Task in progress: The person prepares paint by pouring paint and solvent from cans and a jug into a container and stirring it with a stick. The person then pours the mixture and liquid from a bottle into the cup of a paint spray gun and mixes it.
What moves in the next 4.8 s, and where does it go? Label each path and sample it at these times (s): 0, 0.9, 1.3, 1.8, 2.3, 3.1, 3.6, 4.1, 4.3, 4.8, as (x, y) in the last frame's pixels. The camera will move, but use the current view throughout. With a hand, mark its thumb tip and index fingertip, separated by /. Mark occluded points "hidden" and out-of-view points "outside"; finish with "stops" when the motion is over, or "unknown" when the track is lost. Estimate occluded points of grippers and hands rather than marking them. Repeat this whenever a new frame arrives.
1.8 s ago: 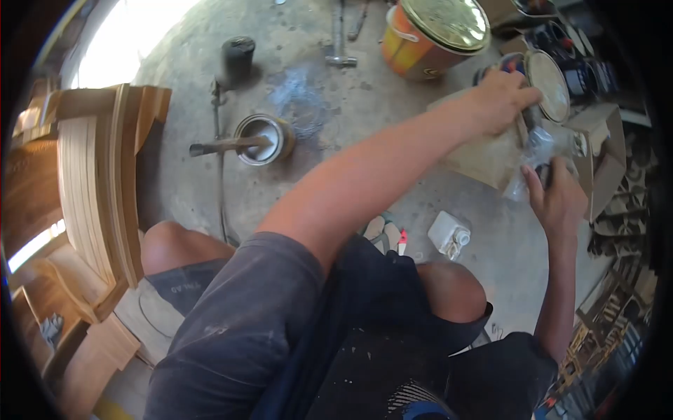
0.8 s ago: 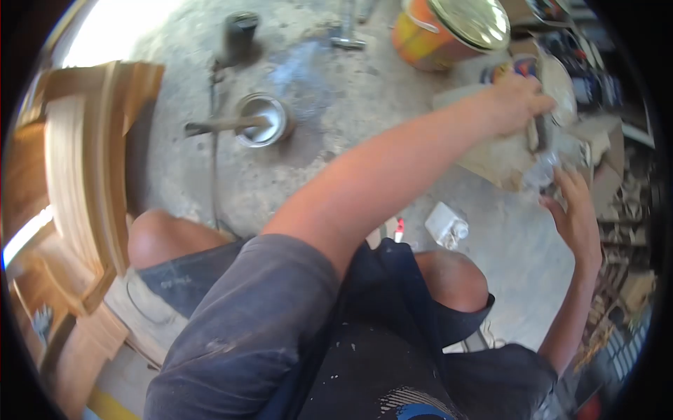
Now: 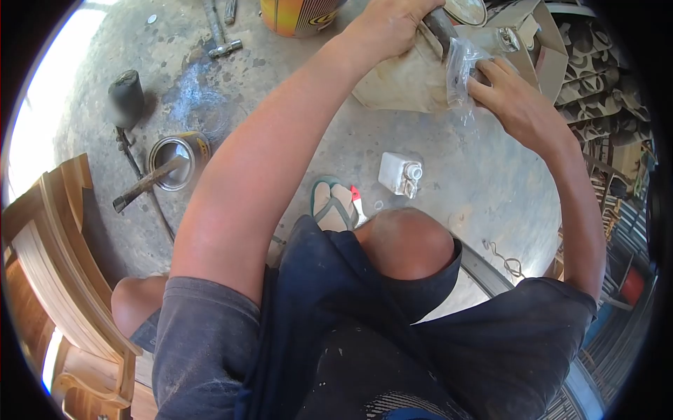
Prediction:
large translucent plastic jug: (410, 76) (422, 78) (418, 78) (401, 90) (358, 90) (229, 146) (256, 129) (261, 126) stops
jug cap with clear plastic sheet: (468, 76) (537, 60) outside outside stops
left hand: (421, 24)/(442, 12) (422, 25)/(445, 13) (429, 24)/(449, 17) (411, 68)/(403, 48) (404, 112)/(386, 107) (185, 174)/(199, 164) (175, 174)/(188, 162) (187, 166)/(201, 152) stops
right hand: (479, 96)/(473, 79) (535, 56)/(537, 48) outside (518, 124)/(523, 111) (379, 104)/(368, 96) (303, 101)/(287, 99) (340, 70)/(327, 76) (346, 71)/(336, 78) stops

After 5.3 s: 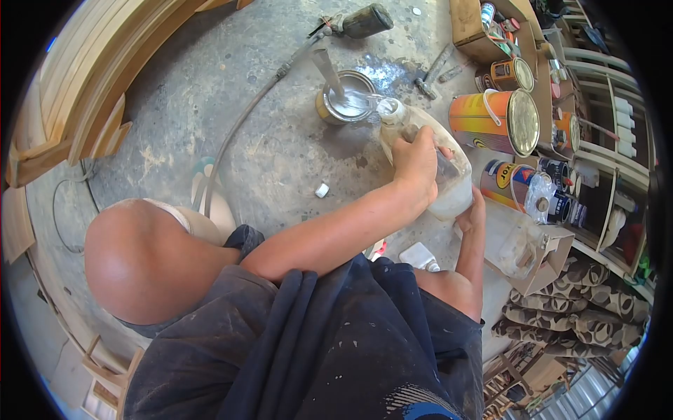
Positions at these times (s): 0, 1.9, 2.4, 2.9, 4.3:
large translucent plastic jug: (427, 160) (428, 159) (427, 159) (428, 159) (492, 193)
left hand: (425, 132)/(428, 136) (424, 130)/(429, 132) (422, 129)/(427, 131) (422, 129)/(426, 131) (520, 224)/(515, 214)

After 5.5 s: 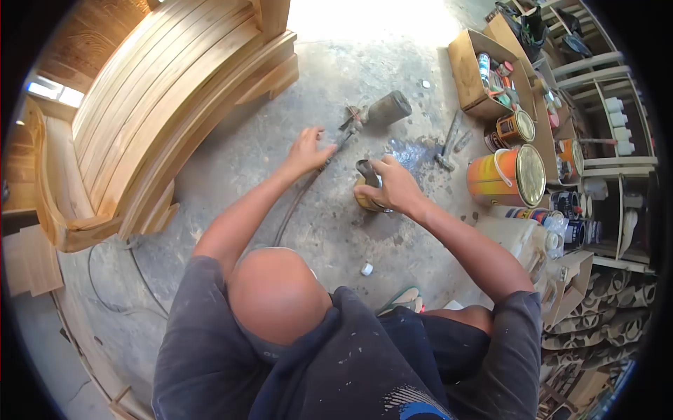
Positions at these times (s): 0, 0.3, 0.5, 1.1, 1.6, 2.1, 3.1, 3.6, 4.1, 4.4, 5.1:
stirring stick: (368, 173) (399, 184) (395, 186) (404, 191) (407, 188) (404, 191) (394, 192) (401, 197) (399, 189) (400, 191) (400, 182)
left hand: (329, 146)/(321, 131) (357, 202)/(359, 168) (367, 213)/(363, 173) (379, 213)/(373, 170) (380, 209)/(368, 167) (380, 207)/(361, 165) stops
right hand: (361, 191)/(373, 173) (396, 192)/(396, 186) (393, 194)/(389, 183) (400, 195)/(402, 183) (403, 194)/(400, 183) (401, 199)/(397, 190) (389, 200)/(380, 192) (398, 205)/(390, 196) (395, 196)/(388, 190) (394, 199)/(387, 193) (392, 192)/(388, 187)

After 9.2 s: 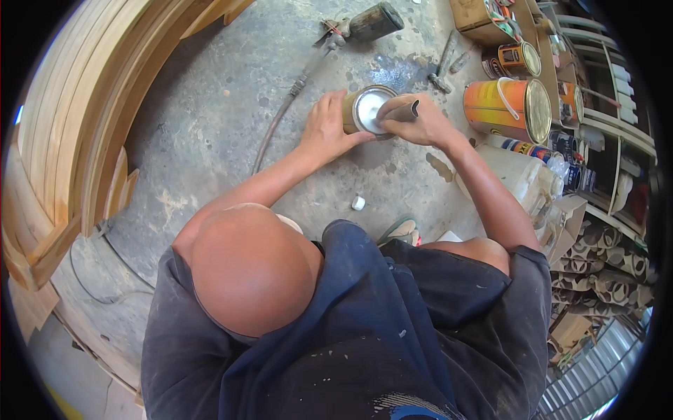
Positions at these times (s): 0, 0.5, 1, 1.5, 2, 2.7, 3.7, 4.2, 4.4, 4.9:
large translucent plastic jug: (515, 181) (515, 181) (515, 181) (515, 181) (515, 181) (515, 181) (480, 184) (458, 178) (453, 177) (447, 178)
stirring stick: (399, 112) (397, 108) (406, 106) (406, 106) (398, 106) (358, 91) stops
right hand: (392, 127)/(388, 120) (387, 120)/(383, 114) (393, 108)/(387, 96) (399, 115)/(396, 102) (388, 123)/(393, 116) (545, 202)/(563, 219) (517, 199)/(527, 185) (487, 180)/(493, 161) (478, 173)/(484, 154) (467, 160)/(471, 144)

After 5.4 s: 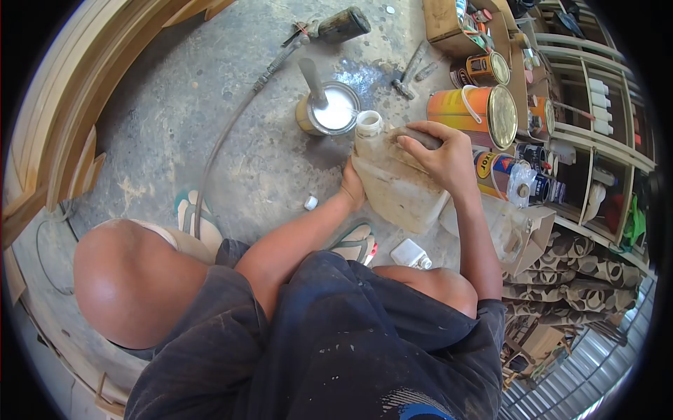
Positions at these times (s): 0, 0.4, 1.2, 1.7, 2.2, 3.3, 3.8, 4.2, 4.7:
large translucent plastic jug: (397, 176) (397, 176) (434, 170) (483, 184) (479, 188) (475, 175) stops
stirring stick: (313, 83) (313, 83) (313, 83) (313, 83) (313, 83) (355, 108) (360, 110) (356, 107) (354, 109)
paint spray gun with dark cup: (328, 28) (328, 28) (328, 28) (328, 28) (328, 28) (328, 28) (328, 31) (326, 26) (293, 24)
right hand: (407, 143)/(414, 131) (405, 143)/(413, 131) (475, 174)/(483, 161) (515, 199)/(520, 197) (515, 206)/(516, 209) (347, 113)/(346, 107) (349, 118)/(347, 108) (345, 111)/(344, 98) (347, 117)/(341, 106)

